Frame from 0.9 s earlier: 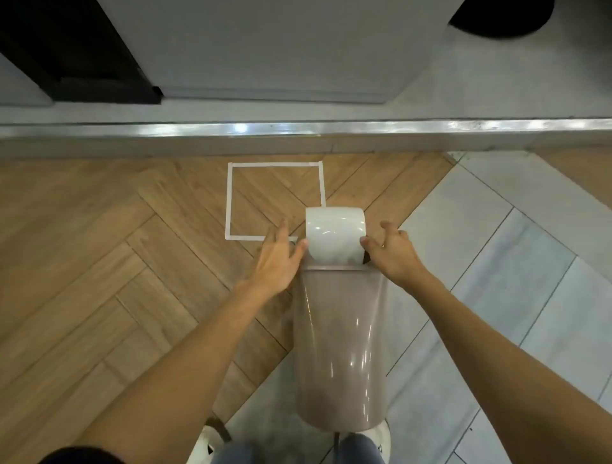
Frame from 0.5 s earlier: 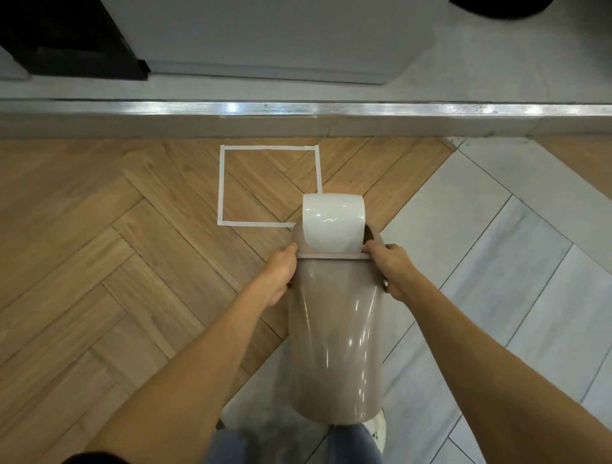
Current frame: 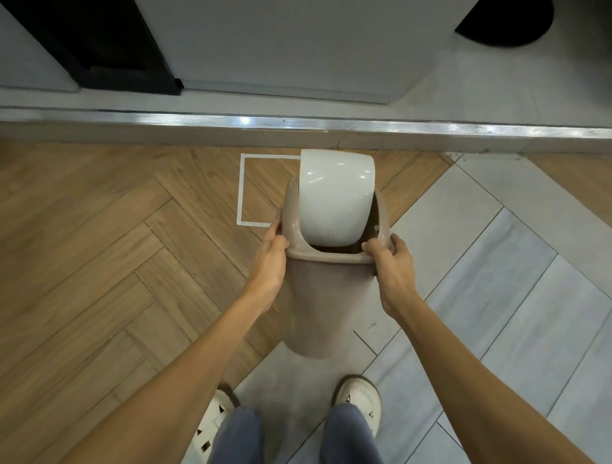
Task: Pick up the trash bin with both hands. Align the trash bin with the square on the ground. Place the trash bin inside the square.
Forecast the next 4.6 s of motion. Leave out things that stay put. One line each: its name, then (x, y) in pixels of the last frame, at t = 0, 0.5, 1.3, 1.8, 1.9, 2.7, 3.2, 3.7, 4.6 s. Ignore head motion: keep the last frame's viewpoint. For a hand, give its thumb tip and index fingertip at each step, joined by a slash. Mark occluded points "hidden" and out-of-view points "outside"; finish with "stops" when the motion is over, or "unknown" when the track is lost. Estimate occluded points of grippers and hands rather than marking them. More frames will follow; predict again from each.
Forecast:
beige trash bin with white swing lid: (333, 247) (309, 229) (302, 244) (291, 250) (286, 253) (276, 167) (276, 120) (279, 108) (280, 116)
left hand: (283, 243)/(284, 213) (260, 271)/(251, 232) (257, 279)/(226, 234) (266, 236)/(258, 222) (256, 239)/(253, 226) (237, 146)/(240, 151) (241, 100)/(240, 107) (246, 90)/(247, 96) (236, 90)/(222, 107)
right hand: (365, 244)/(387, 233) (341, 269)/(368, 236) (335, 295)/(368, 244) (334, 243)/(350, 217) (329, 247)/(347, 218) (315, 170)/(333, 145) (312, 120)/(328, 103) (315, 109)/(331, 94) (327, 105)/(362, 105)

